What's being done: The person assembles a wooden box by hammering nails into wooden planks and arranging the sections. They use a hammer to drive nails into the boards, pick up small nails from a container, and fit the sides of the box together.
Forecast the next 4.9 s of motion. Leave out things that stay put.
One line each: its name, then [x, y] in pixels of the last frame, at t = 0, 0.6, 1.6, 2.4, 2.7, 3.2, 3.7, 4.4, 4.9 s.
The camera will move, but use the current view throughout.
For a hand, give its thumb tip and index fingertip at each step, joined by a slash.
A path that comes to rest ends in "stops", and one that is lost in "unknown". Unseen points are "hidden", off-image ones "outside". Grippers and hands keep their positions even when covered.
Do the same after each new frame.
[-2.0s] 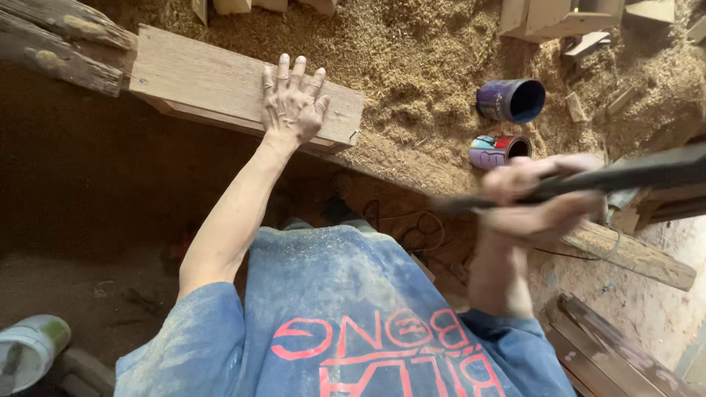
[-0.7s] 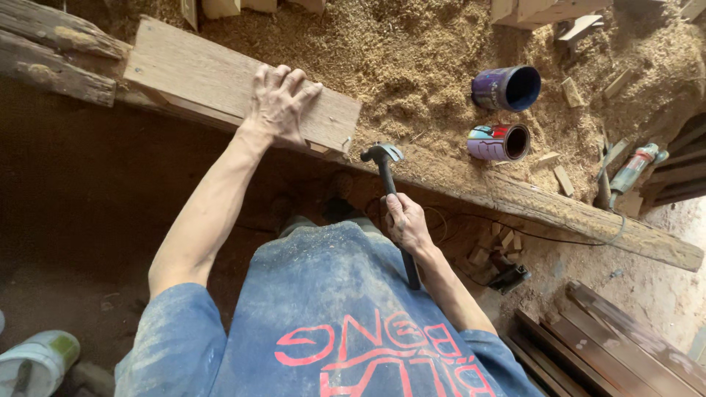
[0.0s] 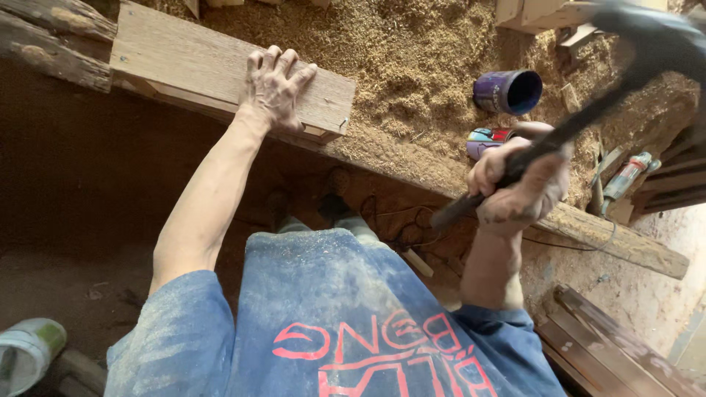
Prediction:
claw hammer with black handle: [579, 121] [608, 164] [584, 162] [374, 170] [593, 192] [568, 184] [525, 166] [429, 135] [424, 147]
rectangular wooden box frame: [232, 73] [228, 72] [228, 71] [222, 76] [223, 82] [223, 77] [224, 76] [268, 63] [309, 55]
left hand: [295, 126]/[312, 65] [293, 122]/[309, 62] [300, 125]/[314, 67] [299, 121]/[316, 66] [295, 122]/[311, 67] [296, 122]/[313, 66] [293, 122]/[311, 65] [286, 138]/[316, 81] [343, 127]/[335, 111]
right hand: [515, 166]/[497, 146] [494, 146]/[469, 148] [492, 175]/[480, 178] [381, 178]/[374, 196] [429, 165]/[411, 182] [444, 162]/[432, 173] [444, 161]/[417, 170] [445, 137]/[447, 143] [477, 119]/[478, 120]

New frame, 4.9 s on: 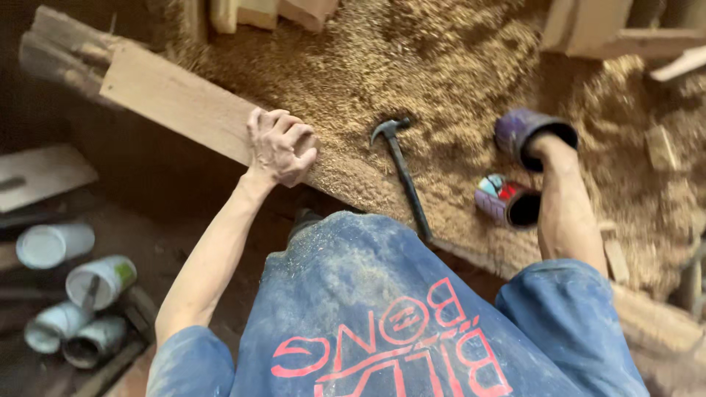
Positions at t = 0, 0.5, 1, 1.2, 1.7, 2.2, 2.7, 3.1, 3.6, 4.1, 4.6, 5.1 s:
claw hammer with black handle: [404, 176] [404, 176] [404, 176] [404, 176] [405, 163] [383, 179] [351, 183] [349, 183] [332, 190] [335, 198] [353, 193] [426, 201]
rectangular wooden box frame: [204, 110] [195, 153] [232, 171] [232, 171] [173, 149] [137, 149] [111, 145] [105, 140] [118, 127] [129, 129] [123, 124] [144, 130]
single metal nail: hidden hidden [482, 226] [409, 240] [257, 176] [205, 198] [155, 212] [149, 209] [135, 205] stops
left hand: [314, 151]/[308, 133] [312, 163]/[303, 155] [384, 219]/[376, 208] [391, 208]/[387, 199] [302, 135]/[302, 131] [304, 139]/[307, 133] [309, 138]/[311, 135] [310, 140]/[311, 136] [287, 114]/[288, 90] [289, 114]/[290, 89] [287, 108]/[286, 83] [302, 114]/[274, 104]
right hand: [528, 134]/[531, 136] [510, 160]/[514, 159] [460, 193]/[457, 186] [392, 209]/[391, 204] [405, 180]/[415, 165] [375, 188]/[376, 187] [339, 202]/[346, 179] [332, 204]/[340, 182] [335, 198]/[339, 193] [339, 199]/[341, 202] [343, 210]/[345, 204] [405, 232]/[387, 234]

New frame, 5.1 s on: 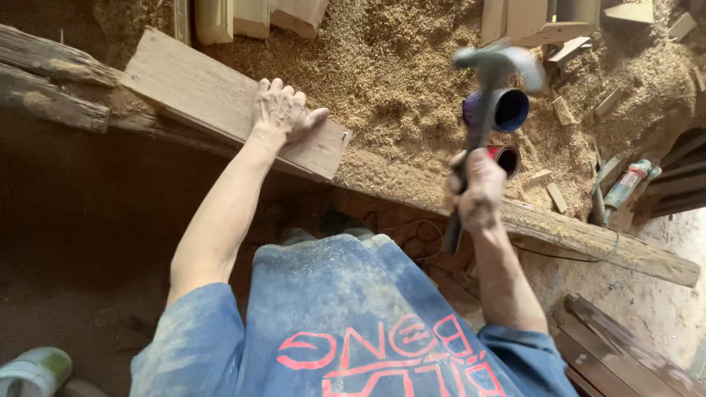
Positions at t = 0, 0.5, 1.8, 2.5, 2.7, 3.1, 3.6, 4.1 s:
claw hammer with black handle: [478, 132] [547, 104] [627, 141] [457, 127] [392, 157] [378, 159] [377, 159] [360, 168]
rectangular wooden box frame: [234, 105] [212, 108] [221, 109] [222, 102] [226, 107] [224, 104] [224, 107] [217, 110]
left hand: [325, 110]/[291, 108] [296, 89]/[271, 112] [293, 84]/[277, 92] [295, 79]/[281, 85] [291, 83]/[278, 94] [293, 80]/[280, 90] [289, 81]/[280, 91] [291, 84]/[279, 97]
right hand: [480, 148]/[454, 164] [536, 172]/[511, 146] [482, 155]/[464, 164] [383, 149]/[377, 170] [391, 173]/[387, 202] [376, 170]/[373, 181] [381, 162]/[372, 185] [370, 183]/[370, 202]

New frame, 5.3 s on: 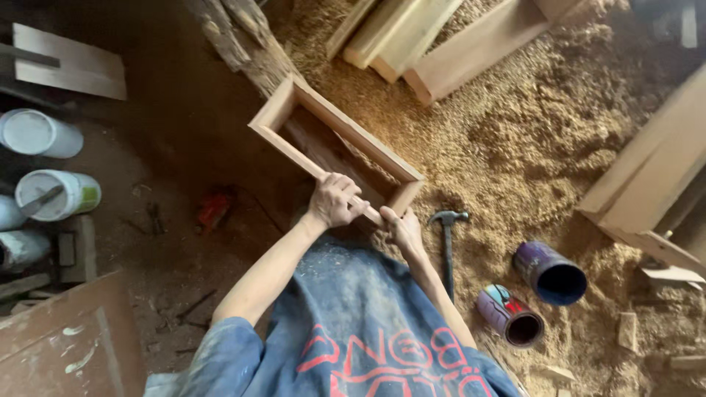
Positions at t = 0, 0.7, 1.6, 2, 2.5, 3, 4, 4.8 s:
rectangular wooden box frame: [336, 152] [348, 137] [633, 116] stops
L-shaped wooden section: [485, 50] [485, 50] outside outside [447, 111] [361, 169] [326, 182] [337, 180]
L-shaped wooden section: hidden [520, 33] [569, 6] [552, 14] [468, 126] [536, 253] [470, 233] [449, 213]
left hand: [367, 202]/[357, 194] [347, 134]/[335, 143] [556, 27]/outside [552, 28]/outside [450, 131]/[471, 90] [328, 190]/[374, 154] [358, 263]/[374, 230] [279, 184]/[260, 168]
right hand: [382, 207]/[390, 208] [402, 209]/[403, 220] [533, 159]/[518, 162] [475, 193]/[473, 190] [492, 111]/[505, 111] [506, 256]/[528, 245] [443, 253]/[486, 233] [421, 236]/[468, 204]

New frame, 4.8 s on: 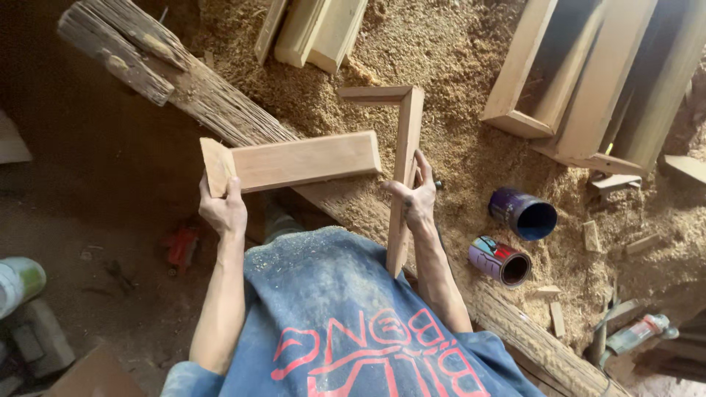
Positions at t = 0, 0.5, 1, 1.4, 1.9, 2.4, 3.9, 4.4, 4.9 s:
L-shaped wooden section: [292, 163] [296, 172] [281, 146] [290, 144] [281, 147] [289, 151] [265, 187] [339, 199] [339, 199]
L-shaped wooden section: [406, 160] [427, 149] [446, 207] [423, 208] [418, 198] [428, 196] [331, 165] [295, 147] [231, 163]
left hand: [234, 176]/[209, 166] [235, 159]/[218, 143] [218, 117]/[202, 105] [230, 123]/[214, 115] [216, 118]/[197, 107] [228, 118]/[195, 74] [343, 243]/[326, 213] [308, 230]/[296, 213] [286, 233]/[278, 220]
right hand: [386, 186]/[420, 147] [404, 162]/[432, 144] [466, 196]/[435, 193] [441, 190]/[421, 194] [431, 180]/[408, 191] [443, 176]/[420, 185] [314, 208]/[330, 150] [284, 182]/[285, 126] [311, 191]/[335, 155]

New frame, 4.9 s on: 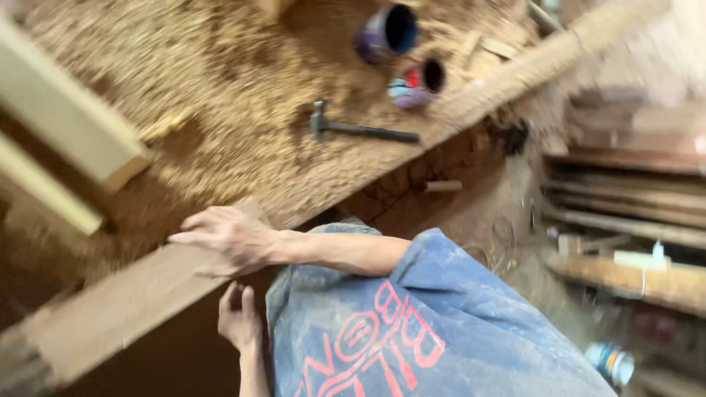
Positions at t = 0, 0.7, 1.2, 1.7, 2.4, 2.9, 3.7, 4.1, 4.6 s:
L-shaped wooden section: [149, 289] [162, 240] stops
left hand: [247, 287]/[234, 282] [322, 253]/[313, 242] [344, 231]/[333, 223] [358, 217]/[350, 208] [390, 193]/[382, 185] [460, 168]/[464, 150] [476, 158]/[468, 143] [477, 153]/[473, 147] [467, 150]/[458, 143]
right hand: [194, 270]/[172, 233] [452, 158]/[451, 161] [455, 154]/[456, 154] [458, 159]/[456, 159] [462, 174]/[460, 171] [442, 175]/[440, 173] [485, 145]/[479, 149] [486, 145]/[479, 148] [481, 148]/[477, 142]

